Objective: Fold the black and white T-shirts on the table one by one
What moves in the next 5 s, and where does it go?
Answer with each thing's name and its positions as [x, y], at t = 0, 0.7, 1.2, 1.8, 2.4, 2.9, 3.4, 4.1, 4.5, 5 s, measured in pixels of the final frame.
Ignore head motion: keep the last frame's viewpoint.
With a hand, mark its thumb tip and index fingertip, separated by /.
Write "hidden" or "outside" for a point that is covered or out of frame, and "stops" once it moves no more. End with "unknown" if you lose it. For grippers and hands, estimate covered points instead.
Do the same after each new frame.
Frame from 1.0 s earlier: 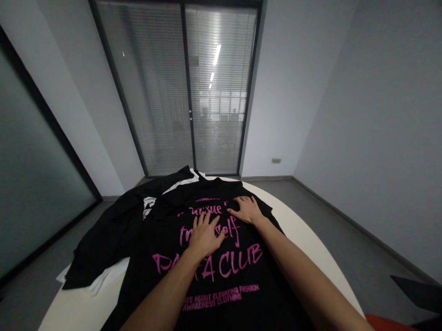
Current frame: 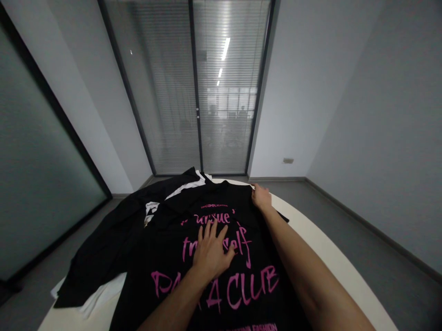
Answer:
black T-shirt with pink lettering: [217, 280] [219, 279] [217, 282] [215, 285] [215, 286] [216, 290] [218, 293] [218, 293] [218, 291] [217, 294]
left hand: [233, 245]/[227, 226] [233, 244]/[228, 226] [233, 245]/[227, 226] [233, 246]/[228, 227] [234, 248]/[230, 233] outside/[296, 290] outside outside outside/[294, 293] [249, 264]/[250, 248]
right hand: [254, 190]/[252, 184] [254, 187]/[257, 181] [263, 193]/[266, 191] [246, 206]/[251, 200] [280, 216]/[288, 217] [280, 219]/[281, 215] [280, 222]/[281, 217] [277, 221]/[281, 219] [274, 218]/[276, 211] [246, 220]/[246, 209]

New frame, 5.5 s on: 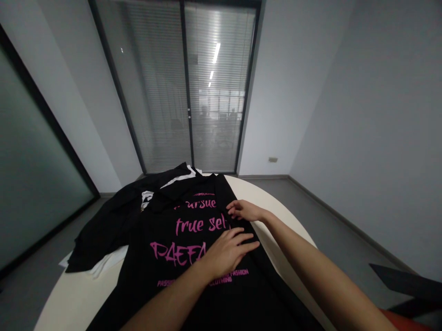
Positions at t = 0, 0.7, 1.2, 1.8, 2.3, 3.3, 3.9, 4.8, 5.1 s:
black T-shirt with pink lettering: [204, 254] [204, 253] [204, 253] [200, 254] [198, 254] [198, 254] [198, 255] [231, 262] [229, 260]
left hand: [245, 253]/[260, 246] [269, 317]/[276, 307] outside outside outside [250, 301]/[256, 285] [265, 292]/[267, 290] [249, 241]/[252, 237] [189, 210]/[191, 204]
right hand: [229, 214]/[227, 209] [234, 218]/[228, 215] [227, 217]/[218, 215] [225, 208]/[218, 205] [223, 206]/[216, 204] [233, 201]/[235, 204] [235, 203]/[235, 205] [259, 203]/[259, 199] [238, 198]/[237, 198]

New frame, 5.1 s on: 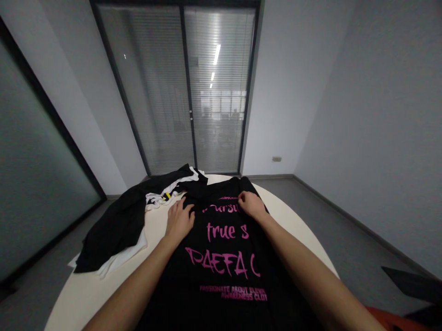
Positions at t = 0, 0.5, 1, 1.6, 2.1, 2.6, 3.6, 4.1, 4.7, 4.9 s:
black T-shirt with pink lettering: [233, 262] [227, 261] [225, 258] [225, 256] [225, 257] [225, 258] [223, 259] [226, 259] stops
left hand: [192, 212]/[193, 206] [182, 211]/[184, 206] [175, 206]/[176, 200] [174, 203]/[172, 199] [172, 209]/[176, 200] [174, 210]/[174, 201] [174, 213]/[177, 208] [179, 207]/[181, 203] stops
right hand: [241, 199]/[240, 199] [201, 198]/[201, 194] [198, 180]/[198, 179] [190, 186]/[197, 181] [200, 178]/[201, 177] [204, 190]/[206, 184] [187, 206]/[193, 211] [189, 213]/[195, 201] [201, 213]/[207, 201] [201, 213]/[207, 202]

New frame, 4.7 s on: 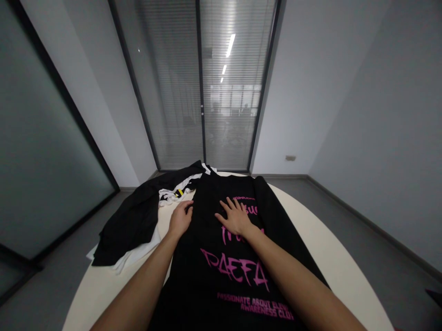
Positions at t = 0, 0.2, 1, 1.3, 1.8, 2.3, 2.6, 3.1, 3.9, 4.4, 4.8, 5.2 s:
black T-shirt with pink lettering: [243, 268] [244, 268] [243, 267] [244, 267] [245, 267] [246, 268] [246, 268] [250, 267] [258, 267] stops
left hand: [191, 207]/[194, 202] [192, 206]/[194, 201] [194, 206]/[197, 201] [204, 205]/[206, 197] [218, 220]/[223, 211] [216, 228]/[220, 222] [220, 225]/[220, 221] [224, 234]/[232, 230] [244, 272]/[254, 263] [257, 286]/[265, 279] [265, 293]/[272, 277] [255, 259]/[259, 247]

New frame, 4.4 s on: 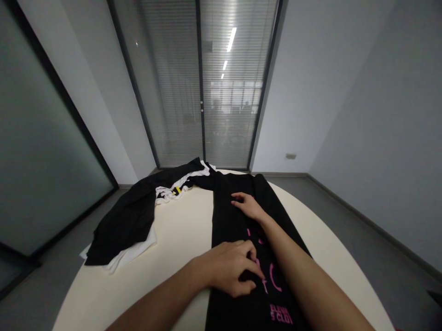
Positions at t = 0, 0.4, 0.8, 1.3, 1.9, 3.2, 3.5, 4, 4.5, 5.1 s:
black T-shirt with pink lettering: [257, 268] [259, 269] [260, 268] [260, 264] [256, 250] [253, 242] [258, 257] [265, 272] [262, 268] [261, 268]
left hand: [255, 289]/[264, 281] [263, 296]/[271, 279] [253, 261]/[258, 248] [235, 242]/[238, 227] [234, 241]/[239, 228] [237, 243]/[242, 225] [236, 245]/[242, 225] [222, 222]/[223, 211] [220, 222]/[222, 210] [223, 225]/[225, 213]
right hand: [232, 202]/[231, 196] [236, 201]/[234, 196] [236, 202]/[234, 194] [232, 194]/[233, 186] [227, 179]/[227, 175] unknown

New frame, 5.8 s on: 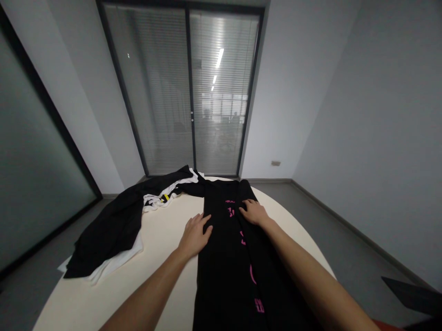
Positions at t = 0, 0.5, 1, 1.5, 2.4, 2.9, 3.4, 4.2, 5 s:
black T-shirt with pink lettering: [244, 268] [243, 262] [241, 260] [241, 262] [243, 265] [240, 254] [242, 264] [241, 266] [242, 261]
left hand: [211, 226]/[211, 216] [211, 227]/[212, 216] [211, 227]/[212, 216] [212, 227]/[212, 215] [211, 224]/[209, 211] [212, 222]/[213, 209] [209, 244]/[212, 231] [232, 309]/[242, 282] outside
right hand: [240, 207]/[243, 201] [235, 191]/[234, 187] [242, 188]/[244, 187] [232, 191]/[235, 186] [255, 205]/[252, 200] [249, 207]/[250, 204] [239, 303]/[234, 278] [259, 266]/[244, 259] [246, 242]/[240, 241]

